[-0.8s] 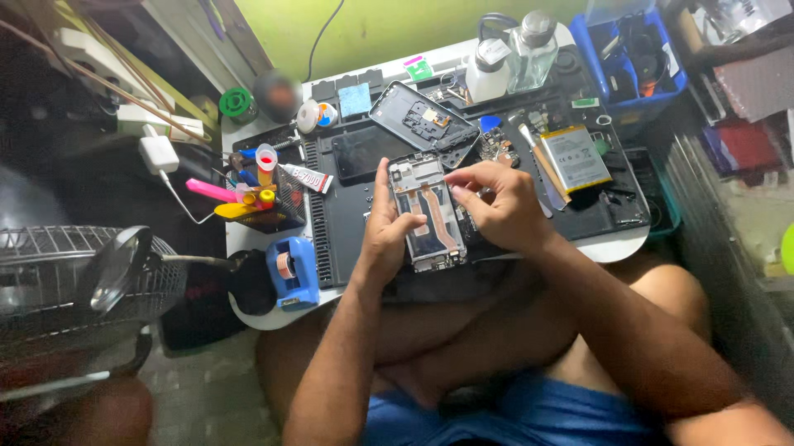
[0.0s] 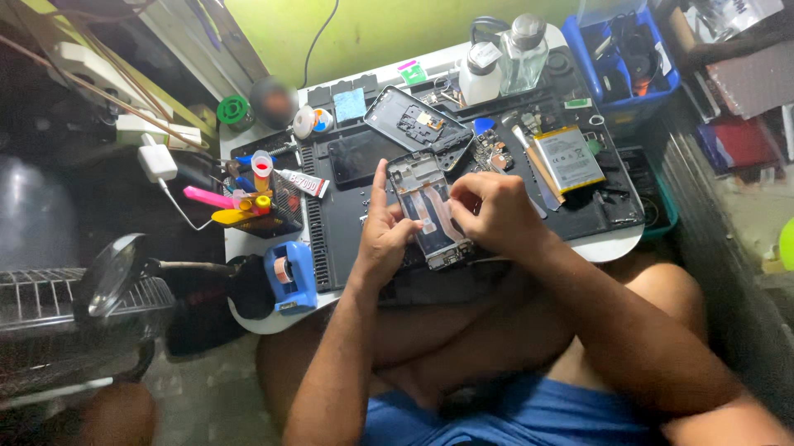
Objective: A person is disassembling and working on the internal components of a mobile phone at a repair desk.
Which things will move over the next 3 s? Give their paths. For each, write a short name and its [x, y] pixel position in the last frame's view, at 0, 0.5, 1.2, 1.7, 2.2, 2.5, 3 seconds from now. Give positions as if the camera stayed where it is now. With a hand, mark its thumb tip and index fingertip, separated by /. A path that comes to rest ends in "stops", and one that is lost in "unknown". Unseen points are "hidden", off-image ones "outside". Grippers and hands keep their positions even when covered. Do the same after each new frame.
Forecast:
phone screen and frame assembly: [429, 211] [428, 209] [418, 195] [418, 213] [390, 227] [388, 231] [400, 234]
left hand: [416, 226]/[384, 169] [415, 223]/[381, 169] [401, 207]/[378, 167] [370, 195]/[383, 168] [324, 195]/[367, 164] [323, 195]/[377, 164] [331, 190]/[389, 165]
right hand: [450, 203]/[452, 202] [457, 196]/[452, 184] [430, 237]/[434, 192] [453, 207]/[418, 193] [423, 216]/[433, 256] [389, 293]/[368, 237] [391, 221]/[385, 172]

